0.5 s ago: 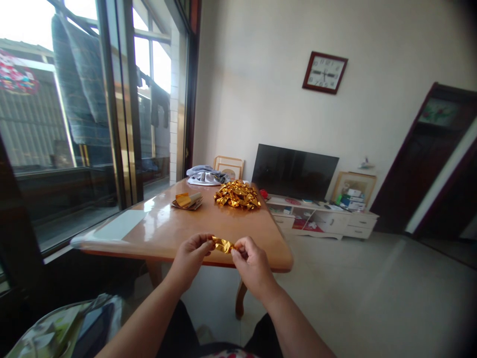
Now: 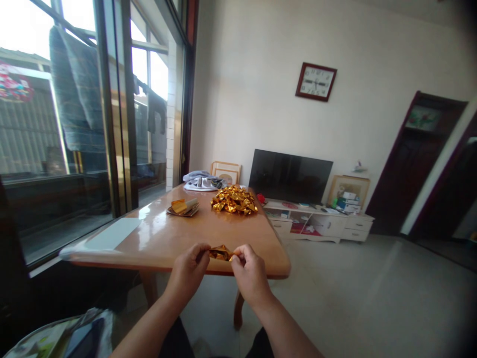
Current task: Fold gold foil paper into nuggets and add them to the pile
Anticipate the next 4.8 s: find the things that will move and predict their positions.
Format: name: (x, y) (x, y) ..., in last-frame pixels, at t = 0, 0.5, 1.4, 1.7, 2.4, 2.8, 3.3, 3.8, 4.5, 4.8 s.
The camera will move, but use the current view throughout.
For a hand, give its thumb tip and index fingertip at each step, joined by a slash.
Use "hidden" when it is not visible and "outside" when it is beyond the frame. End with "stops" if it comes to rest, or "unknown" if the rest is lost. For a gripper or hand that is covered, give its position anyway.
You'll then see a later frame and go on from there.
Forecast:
folded gold foil nugget: (221, 253) (223, 252) (225, 250) (225, 249) (225, 237) (224, 228) (222, 218) (222, 220) (222, 217) (221, 216)
left hand: (209, 252)/(211, 249) (210, 254)/(211, 254) (216, 256)/(222, 248) (216, 255)/(219, 245) (217, 238)/(221, 237) (218, 227)/(220, 226) (217, 216)/(217, 221) (217, 216)/(217, 222) (214, 212)/(217, 218) (218, 219)/(221, 219)
right hand: (237, 258)/(234, 257) (238, 256)/(235, 256) (239, 258)/(229, 245) (239, 257)/(232, 245) (236, 238)/(231, 242) (234, 229)/(234, 234) (236, 220)/(236, 226) (231, 220)/(232, 224) (231, 218)/(231, 221) (230, 217)/(230, 221)

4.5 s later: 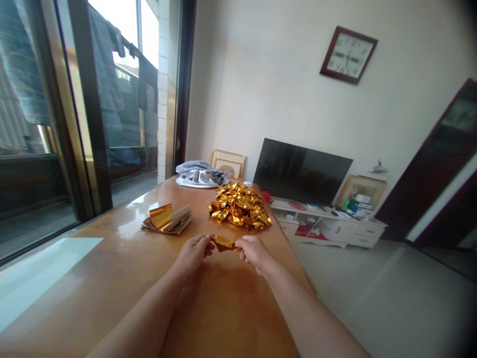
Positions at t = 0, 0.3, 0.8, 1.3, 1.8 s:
folded gold foil nugget: (224, 243) (224, 241) (233, 217) (223, 225) (220, 229)
left hand: (212, 236)/(217, 244) (218, 249)/(223, 246) (211, 241)/(212, 240) (206, 238)/(208, 239) (208, 238)/(209, 239)
right hand: (238, 244)/(239, 250) (237, 242)/(236, 248) (243, 221)/(243, 227) (235, 227)/(236, 231) (225, 232)/(225, 236)

